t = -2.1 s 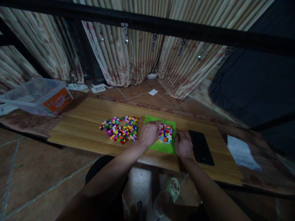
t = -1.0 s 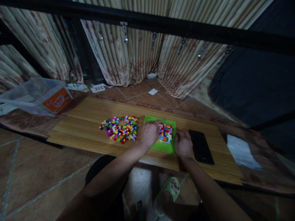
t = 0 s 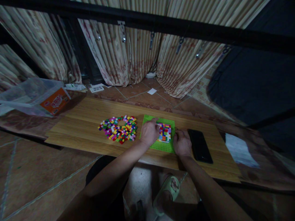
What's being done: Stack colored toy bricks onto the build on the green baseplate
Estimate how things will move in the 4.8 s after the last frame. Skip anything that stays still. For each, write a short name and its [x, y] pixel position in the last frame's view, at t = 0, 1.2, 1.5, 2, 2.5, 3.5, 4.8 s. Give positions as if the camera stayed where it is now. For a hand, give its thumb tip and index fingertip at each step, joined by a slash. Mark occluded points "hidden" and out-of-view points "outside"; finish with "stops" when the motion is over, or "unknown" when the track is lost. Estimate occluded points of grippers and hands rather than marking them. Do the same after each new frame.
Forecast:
left hand: [157, 126]/[158, 120] [123, 116]/[124, 113] [125, 117]/[125, 118] [125, 120]/[128, 121] [124, 121]/[127, 121] [127, 118]/[128, 121] [153, 126]/[155, 125]

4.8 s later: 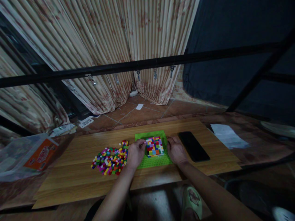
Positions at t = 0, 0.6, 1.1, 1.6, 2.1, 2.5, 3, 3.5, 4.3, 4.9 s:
small dark toy brick: [144, 143] [147, 143] [147, 142] [147, 142] [147, 141] [147, 140] [132, 138] hidden hidden hidden
left hand: [145, 144]/[147, 142] [147, 143]/[150, 142] [147, 143]/[149, 143] [147, 143]/[149, 142] [147, 141]/[147, 141] [148, 141]/[146, 140] [134, 138]/[136, 139] [119, 147]/[121, 143] [120, 146]/[123, 147] [136, 141]/[136, 140]

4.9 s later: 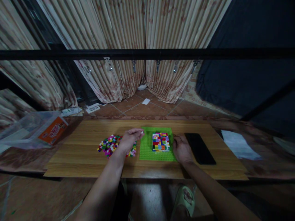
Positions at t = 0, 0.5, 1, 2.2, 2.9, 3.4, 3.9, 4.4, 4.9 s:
pink toy brick: [142, 133] [151, 135] [155, 136] [154, 135] hidden hidden hidden hidden hidden
left hand: [144, 132]/[143, 132] [152, 137]/[152, 136] [153, 138]/[157, 139] [154, 134]/[153, 133] [154, 135]/[153, 133] [130, 137]/[135, 134] [134, 143]/[136, 143] [134, 140]/[135, 140] [144, 136]/[146, 137]

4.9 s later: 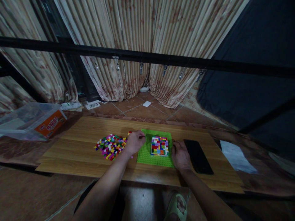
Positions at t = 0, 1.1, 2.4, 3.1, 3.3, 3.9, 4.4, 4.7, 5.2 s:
green toy brick: [144, 136] [152, 139] [152, 137] hidden hidden hidden hidden hidden hidden
small pale toy brick: hidden hidden hidden hidden hidden hidden hidden [135, 138] [151, 139]
left hand: [144, 139]/[146, 139] [150, 140]/[154, 139] [151, 138]/[153, 138] [153, 139]/[154, 138] [149, 136]/[151, 137] [127, 142]/[133, 142] [129, 142]/[133, 142] [133, 140]/[137, 138] [150, 142]/[153, 141]

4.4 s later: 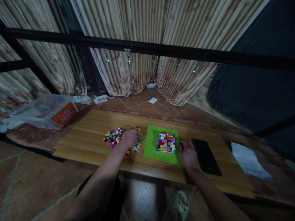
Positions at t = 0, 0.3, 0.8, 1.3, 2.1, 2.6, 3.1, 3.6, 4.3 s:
small pale toy brick: hidden [142, 133] [158, 135] [159, 136] [160, 135] [159, 134] hidden hidden hidden
left hand: [136, 137]/[139, 137] [140, 134]/[144, 133] [156, 138]/[160, 137] [158, 138]/[161, 137] [159, 135]/[160, 136] [160, 135]/[160, 135] [150, 132]/[153, 132] [141, 134]/[142, 134] [146, 133]/[150, 132]

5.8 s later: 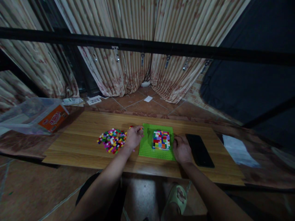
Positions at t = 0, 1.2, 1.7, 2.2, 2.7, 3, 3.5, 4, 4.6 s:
red toy brick: [141, 130] [145, 132] [160, 138] [161, 138] [161, 138] [161, 139] hidden hidden hidden
left hand: [142, 131]/[145, 131] [145, 132]/[148, 129] [160, 137]/[162, 137] [161, 137]/[165, 136] [161, 138]/[164, 138] [162, 138]/[165, 139] [161, 139]/[165, 137] [137, 133]/[139, 133] [143, 135]/[145, 133]

